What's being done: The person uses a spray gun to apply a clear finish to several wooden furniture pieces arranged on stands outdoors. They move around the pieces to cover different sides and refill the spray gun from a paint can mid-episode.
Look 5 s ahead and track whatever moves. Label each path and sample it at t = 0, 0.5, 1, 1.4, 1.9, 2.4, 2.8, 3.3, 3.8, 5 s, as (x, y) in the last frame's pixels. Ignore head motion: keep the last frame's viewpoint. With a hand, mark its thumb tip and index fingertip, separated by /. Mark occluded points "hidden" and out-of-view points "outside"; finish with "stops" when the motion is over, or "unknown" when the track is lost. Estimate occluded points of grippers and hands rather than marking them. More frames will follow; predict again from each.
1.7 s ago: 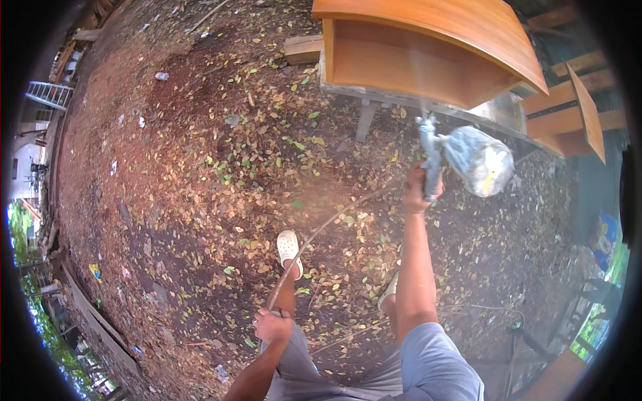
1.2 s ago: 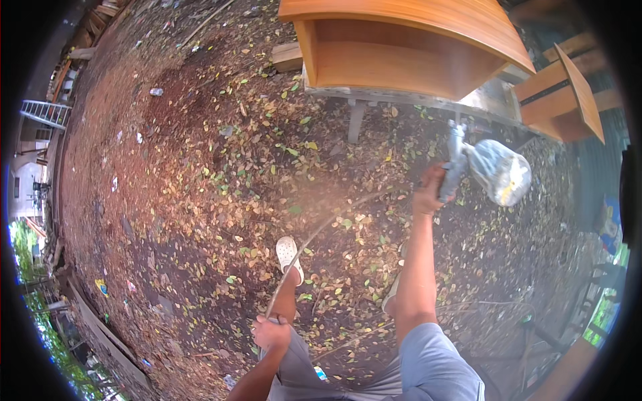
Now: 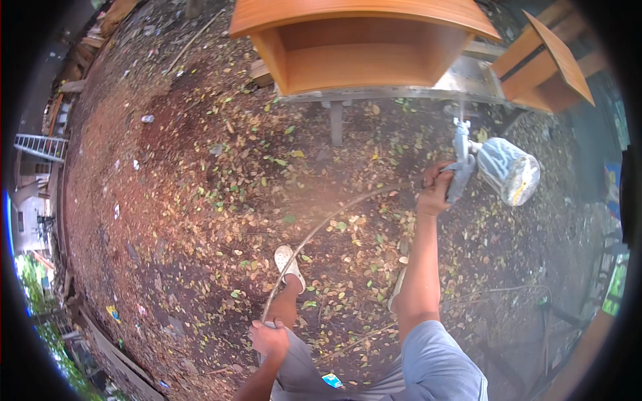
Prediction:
spray gun with metal cup: (483, 162) (483, 167) (474, 135) (425, 160) (393, 132) (384, 107) (378, 82) (373, 74) (359, 151) (165, 112)
long tan air hose: (323, 223) (349, 275) (349, 270) (326, 265) (290, 255) (302, 265) (282, 259) (274, 263) (301, 272) (175, 218)
left hand: (277, 323)/(259, 325) (284, 322)/(266, 320) (284, 321)/(266, 321) (281, 322)/(261, 320) (280, 325)/(261, 326) (278, 324)/(260, 325) (276, 324)/(259, 326) (275, 323)/(258, 326) (269, 321)/(251, 323) (161, 263)/(166, 272)
right hand: (448, 170)/(443, 166) (462, 196)/(468, 195) (452, 174)/(462, 172) (401, 194)/(400, 189) (398, 153)/(373, 160) (374, 119)/(366, 134) (378, 96)/(359, 109) (376, 84)/(356, 95) (333, 184)/(337, 182) (157, 166)/(167, 135)

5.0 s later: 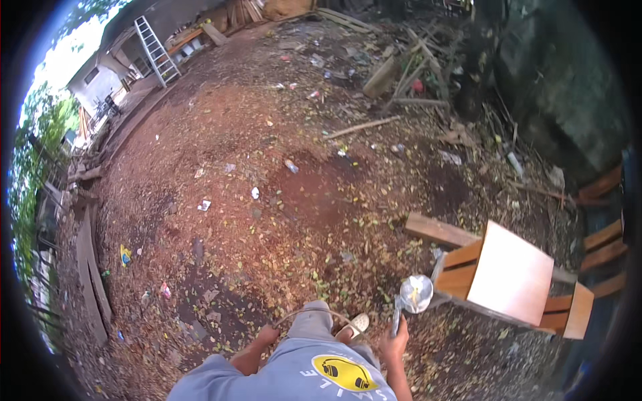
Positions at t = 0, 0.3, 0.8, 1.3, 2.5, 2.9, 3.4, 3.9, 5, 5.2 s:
spray gun with metal cup: (409, 299) (420, 302) (375, 289) (379, 298) (423, 373) (421, 378) (413, 376) (382, 316) (402, 277) (408, 280)
long tan air hose: (316, 310) (318, 297) (312, 293) (312, 290) (319, 332) (323, 324) (284, 294) hidden hidden hidden
left hand: (285, 332)/(281, 337) (293, 320)/(293, 326) (275, 316)/(274, 319) (277, 318)/(277, 321) (292, 334)/(289, 328) (308, 316)/(301, 313) (271, 289)/(268, 287) (245, 248)/(244, 244) (310, 216)/(307, 217) (314, 216)/(312, 218)
right hand: (391, 328)/(405, 315) (392, 317)/(405, 312) (354, 308)/(363, 300) (357, 317)/(369, 304) (393, 370)/(404, 368) (392, 376)/(406, 375) (382, 371)/(397, 377) (351, 318)/(369, 319) (375, 276)/(389, 279) (380, 277)/(393, 282)

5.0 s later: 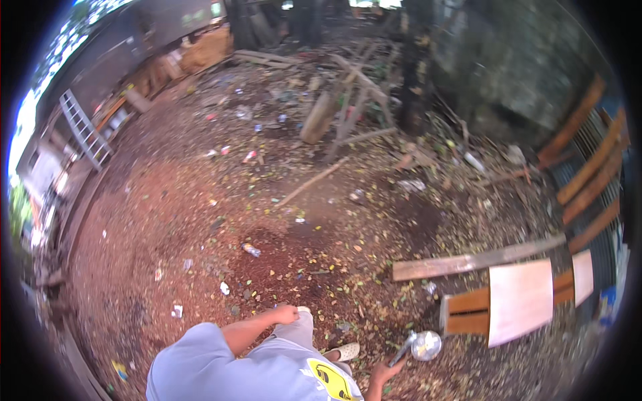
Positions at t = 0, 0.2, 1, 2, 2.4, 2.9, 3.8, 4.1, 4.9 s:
spray gun with metal cup: (418, 346) (424, 346) (409, 303) (403, 350) (408, 370) (413, 332) outside hidden hidden
long tan air hose: hidden hidden hidden (361, 382) (375, 359) (362, 388) (346, 379) (369, 379) outside
left hand: (299, 318)/(296, 316) (303, 315)/(300, 314) (248, 279)/(243, 282) (296, 306)/(287, 304) (295, 308)/(287, 306) (292, 306)/(284, 304) (348, 321)/(346, 311) (365, 381)/(379, 375) outside/(425, 400)
right hand: (391, 355)/(406, 351) (397, 354)/(411, 352) (379, 313)/(394, 313) (386, 337)/(393, 338) (391, 350)/(396, 353) (393, 324)/(400, 327) outside unknown

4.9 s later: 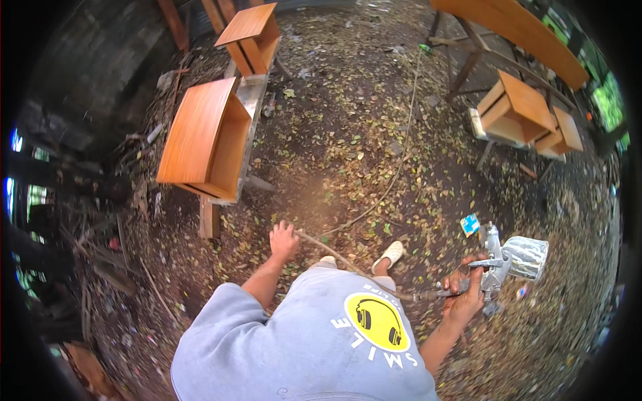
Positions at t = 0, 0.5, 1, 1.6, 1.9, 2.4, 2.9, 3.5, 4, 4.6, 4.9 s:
spray gun with metal cup: (503, 263) (508, 178) (509, 141) (534, 154) (532, 157) (527, 148) (502, 133) (474, 112) (476, 112) (466, 140) (470, 133)
long tan air hose: (331, 251) (391, 227) (409, 193) (429, 176) (454, 174) (430, 155) (423, 116) (409, 116) (406, 117) (401, 116) (402, 113)
left hand: (299, 235)/(291, 228) (363, 230)/(356, 229) (369, 196)/(362, 197) (398, 163)/(389, 161) (420, 162)/(411, 164) (389, 127)/(378, 129) (390, 86)/(379, 87) (383, 94)/(379, 87) (375, 92)/(372, 84) stops
right hand: (485, 268)/(483, 255) (494, 201)/(490, 196) (500, 160)/(497, 158) (521, 161)/(517, 161) (524, 165)/(521, 164) (520, 148)/(512, 146) (490, 128)/(486, 126) (461, 97)/(463, 104) (464, 100)/(467, 107) (460, 134)/(455, 132) (464, 127)/(459, 125)

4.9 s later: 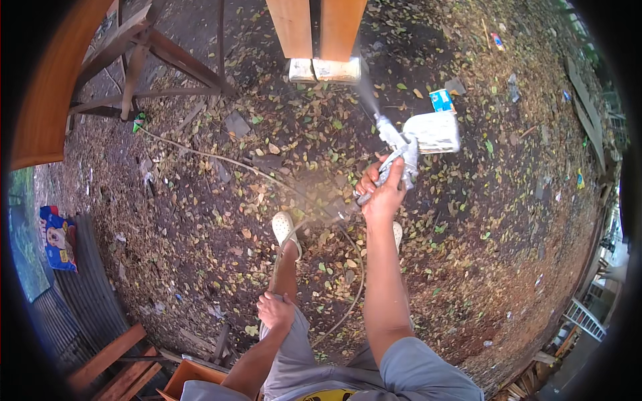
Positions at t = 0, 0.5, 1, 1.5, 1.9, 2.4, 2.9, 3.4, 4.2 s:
spray gun with metal cup: (413, 144) (395, 143) (354, 134) (334, 116) (415, 135) (483, 87) (414, 35) outside outside
long tan air hose: (299, 227) (283, 232) (277, 246) (276, 233) (312, 229) (348, 200) (412, 160) (424, 105) (425, 93)
left hand: (285, 296)/(268, 297) (284, 298)/(267, 299) (281, 299)/(264, 301) (280, 298)/(263, 301) (280, 292)/(261, 293) (298, 274)/(278, 277) (415, 200)/(387, 206) (434, 148)/(413, 158) (467, 141)/(457, 153)
right hand: (402, 159)/(383, 160) (377, 182)/(347, 160) (336, 144)/(326, 151) (316, 141)/(301, 143) (401, 146)/(389, 148) (483, 106)/(469, 113) (425, 56)/(419, 56) outside/(421, 0) outside/(426, 1)

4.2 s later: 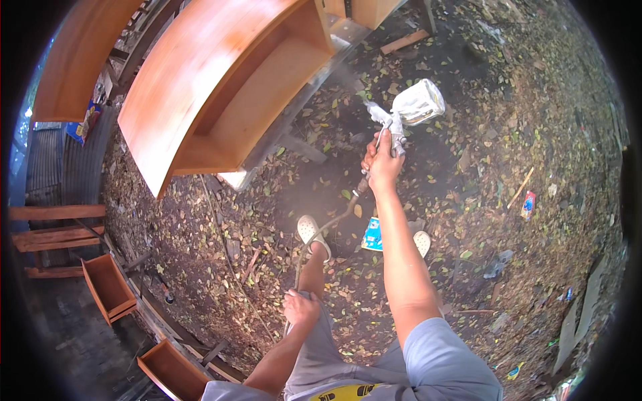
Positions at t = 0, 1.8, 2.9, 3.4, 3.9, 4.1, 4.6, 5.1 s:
spray gun with metal cup: (400, 116) (308, 96) (354, 121) (323, 147) (386, 120) (338, 133) (377, 111) (294, 146)
long tan air hose: (326, 227) (331, 238) (323, 242) (316, 244) (316, 228) (316, 237) (310, 222) (292, 230)
left hand: (312, 295)/(291, 294) (320, 296)/(303, 296) (324, 312)/(309, 315) (323, 308)/(307, 311) (327, 309)/(310, 314) (327, 309)/(311, 314) (326, 309)/(308, 314) (309, 298)/(293, 304)
right hand: (386, 131)/(376, 137) (305, 132)/(311, 141) (339, 151)/(341, 157) (317, 178)/(321, 177) (354, 140)/(351, 143) (327, 163)/(328, 164) (355, 132)/(346, 132) (296, 171)/(293, 164)

